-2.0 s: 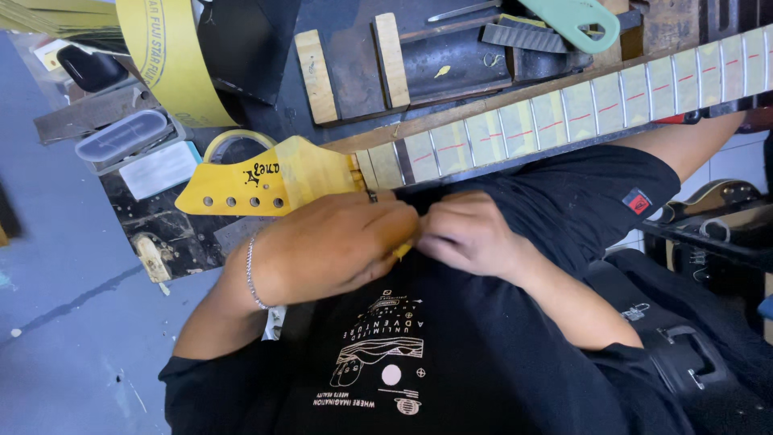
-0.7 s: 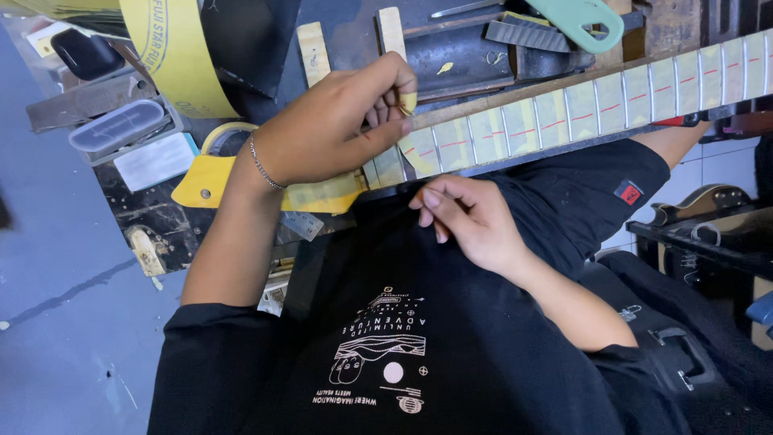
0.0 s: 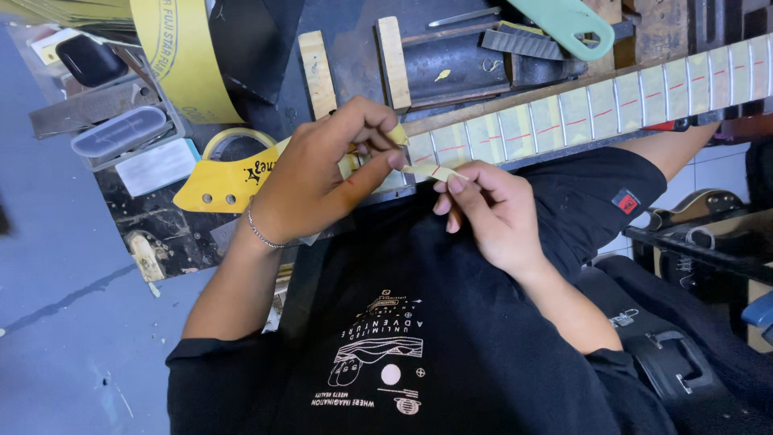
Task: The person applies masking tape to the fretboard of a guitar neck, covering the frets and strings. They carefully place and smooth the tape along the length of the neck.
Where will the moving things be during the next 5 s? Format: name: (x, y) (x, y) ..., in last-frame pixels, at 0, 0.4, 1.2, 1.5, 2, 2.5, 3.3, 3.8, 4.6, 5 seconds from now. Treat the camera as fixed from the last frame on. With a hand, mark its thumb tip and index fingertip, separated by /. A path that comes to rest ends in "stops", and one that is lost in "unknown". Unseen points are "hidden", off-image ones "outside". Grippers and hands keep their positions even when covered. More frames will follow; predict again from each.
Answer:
strip of masking tape: (432, 172) (457, 192) (418, 175) (409, 170) (414, 162) stops
left hand: (397, 160)/(395, 143) (440, 199)/(428, 148) (422, 150)/(417, 117) (408, 139)/(405, 115) (415, 144)/(408, 121) (411, 138)/(402, 107) (408, 131)/(384, 120) (412, 138)/(388, 113) (408, 131)/(372, 110) (406, 129)/(375, 108)
right hand: (454, 178)/(439, 191) (451, 190)/(477, 206) (411, 205)/(407, 222) (412, 201)/(402, 217) (418, 189)/(405, 215) stops

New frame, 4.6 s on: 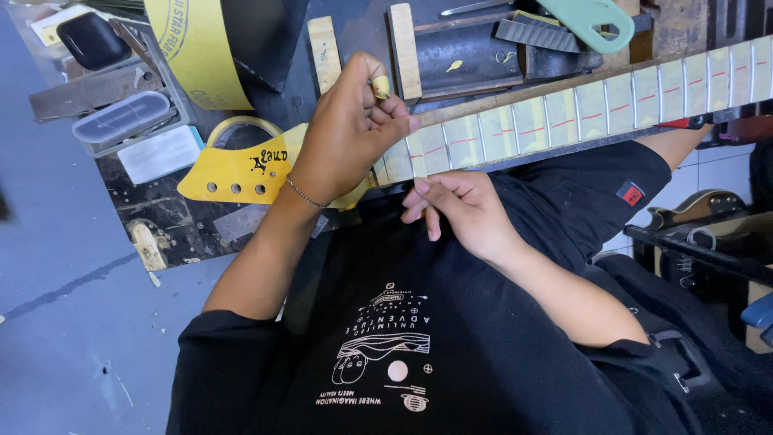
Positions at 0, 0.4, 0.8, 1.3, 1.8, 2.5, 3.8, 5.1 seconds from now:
left hand: (416, 121)/(381, 98) (414, 119)/(383, 97) (420, 136)/(410, 96) (426, 161)/(423, 100) (411, 108)/(405, 85) (407, 104)/(401, 76) (404, 103)/(400, 75) (410, 100)/(402, 76)
right hand: (420, 182)/(405, 205) (419, 182)/(406, 205) (419, 181)/(406, 205) (442, 204)/(439, 224) (427, 169)/(431, 95) (415, 131)/(426, 119) (420, 172)/(411, 115) (414, 122)/(421, 118)

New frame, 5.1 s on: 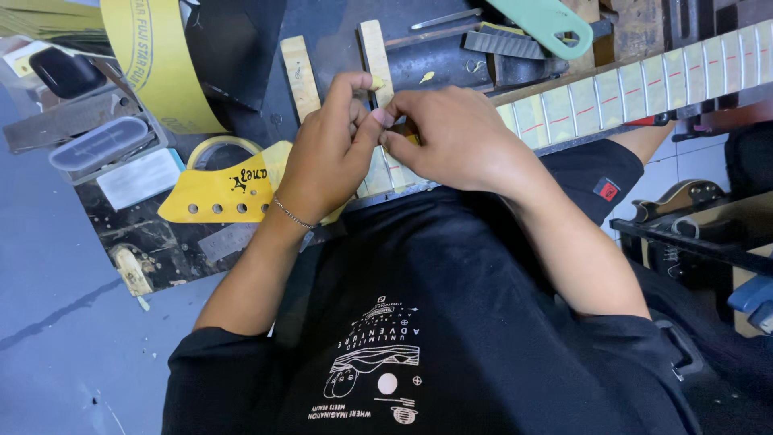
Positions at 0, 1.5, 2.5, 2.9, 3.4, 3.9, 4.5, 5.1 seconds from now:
left hand: (383, 113)/(373, 90) (234, 253)/(209, 249) (279, 247)/(263, 238) (297, 231)/(288, 222) (332, 195)/(324, 188) (343, 189)/(337, 185) (373, 168)/(365, 163) (632, 160)/(618, 169)
right hand: (388, 134)/(395, 129) (401, 103)/(385, 71) (517, 181)/(527, 154) (537, 175)/(558, 134) (521, 183)/(539, 140) (513, 181)/(532, 140) (672, 181)/(677, 156) outside

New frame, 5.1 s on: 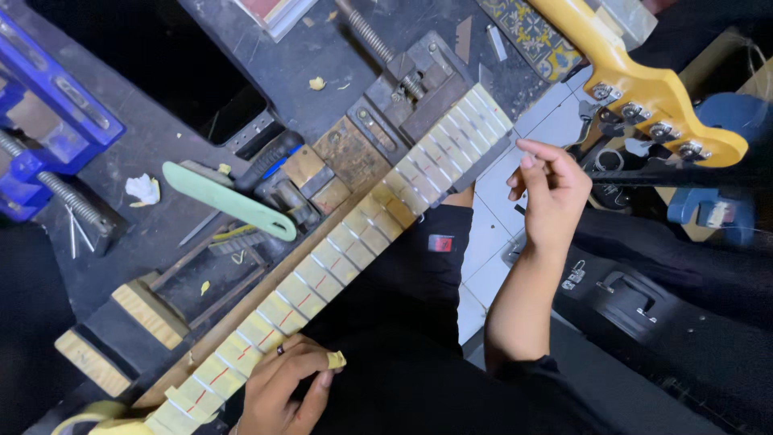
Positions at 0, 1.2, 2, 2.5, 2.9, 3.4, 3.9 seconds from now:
small steel blade: hidden (513, 98) (429, 281) (335, 411) (209, 418) (167, 423) (166, 421)
left hand: (328, 372)/(334, 368) (323, 330)/(325, 327) (362, 327)/(342, 315) outside outside/(92, 432) (147, 406)/(121, 392) (154, 399)/(119, 393)
right hand: (525, 155)/(519, 144) (509, 107)/(554, 71) (436, 274)/(447, 276) (341, 416)/(345, 410) (218, 431)/(210, 407) outside/(166, 413) (173, 434)/(166, 410)

